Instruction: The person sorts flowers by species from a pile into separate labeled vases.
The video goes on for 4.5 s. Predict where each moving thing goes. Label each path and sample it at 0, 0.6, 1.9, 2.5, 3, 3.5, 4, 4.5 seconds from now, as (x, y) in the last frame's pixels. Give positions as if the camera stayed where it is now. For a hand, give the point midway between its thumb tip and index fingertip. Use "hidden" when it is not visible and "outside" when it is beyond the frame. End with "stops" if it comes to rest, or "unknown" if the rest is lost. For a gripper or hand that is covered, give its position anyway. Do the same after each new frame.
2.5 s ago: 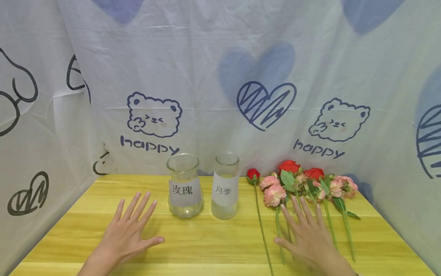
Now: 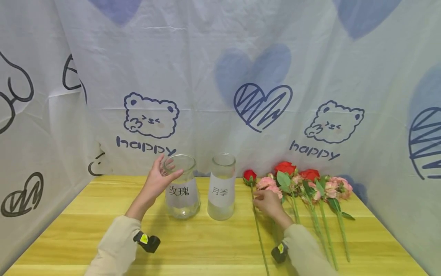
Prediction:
small red rose with long stem: (249, 178) (248, 180) (285, 149) (304, 146) (311, 140) (312, 133) (294, 137) (284, 125)
right hand: (251, 195) (247, 202) (259, 179) (265, 166) (271, 153) (269, 141) (254, 141) (243, 137)

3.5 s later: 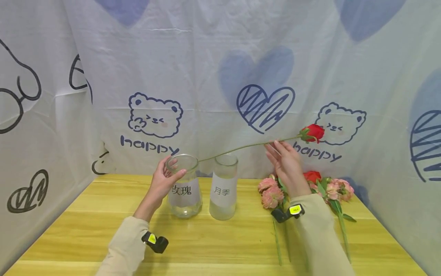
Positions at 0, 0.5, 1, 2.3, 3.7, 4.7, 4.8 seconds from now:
small red rose with long stem: (313, 133) (296, 137) (285, 125) (198, 81) (179, 108) stops
right hand: (270, 141) (256, 141) (245, 137) (194, 122) (236, 134) (281, 153) (282, 156)

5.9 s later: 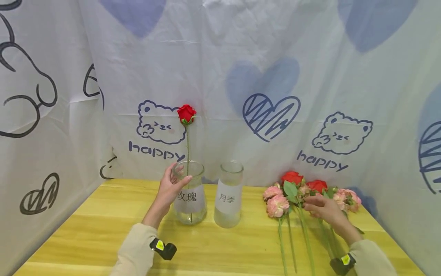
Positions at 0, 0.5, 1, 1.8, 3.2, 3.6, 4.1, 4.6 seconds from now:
large red rose with leaves: (292, 179) (292, 179) (290, 179) (300, 165) (327, 160) (323, 146) (320, 128) (314, 123)
right hand: (299, 200) (298, 208) (297, 210) (299, 200) (294, 181) (289, 171) (284, 155) (275, 144)

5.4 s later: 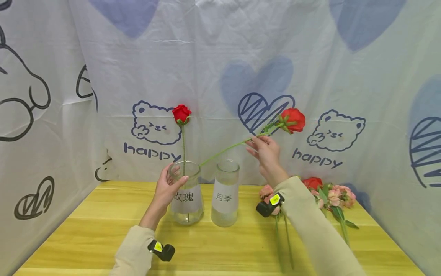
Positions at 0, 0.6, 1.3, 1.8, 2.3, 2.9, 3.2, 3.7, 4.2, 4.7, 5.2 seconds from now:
large red rose with leaves: (292, 121) (278, 122) (248, 102) (207, 92) (200, 126) stops
right hand: (250, 137) (236, 138) (217, 136) (200, 136) (196, 142) (206, 143) (222, 140) (253, 150) (265, 159) (273, 174) (278, 191)

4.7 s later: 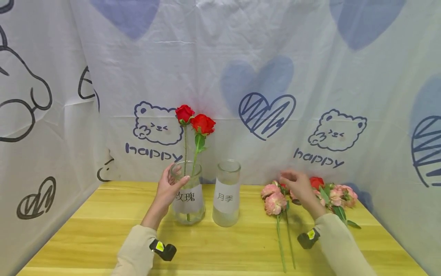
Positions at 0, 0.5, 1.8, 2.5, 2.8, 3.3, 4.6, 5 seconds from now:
small red rose with long stem: (283, 186) (283, 186) (284, 184) (289, 178) (301, 170) (331, 162) (336, 149) (336, 136)
right hand: (275, 174) (280, 190) (283, 211) (282, 206) (284, 198) (292, 186) (289, 165) (288, 152)

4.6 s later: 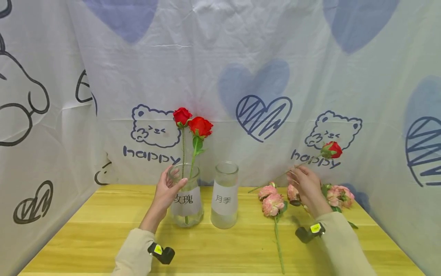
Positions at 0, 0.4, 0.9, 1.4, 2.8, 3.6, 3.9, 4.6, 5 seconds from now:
small red rose with long stem: (331, 150) (331, 137) (314, 129) (298, 122) (240, 101) (182, 99) (170, 131) (154, 136) (154, 136)
right hand: (286, 166) (285, 153) (270, 144) (255, 136) (207, 140) (185, 147) (187, 148) (203, 142) (225, 136)

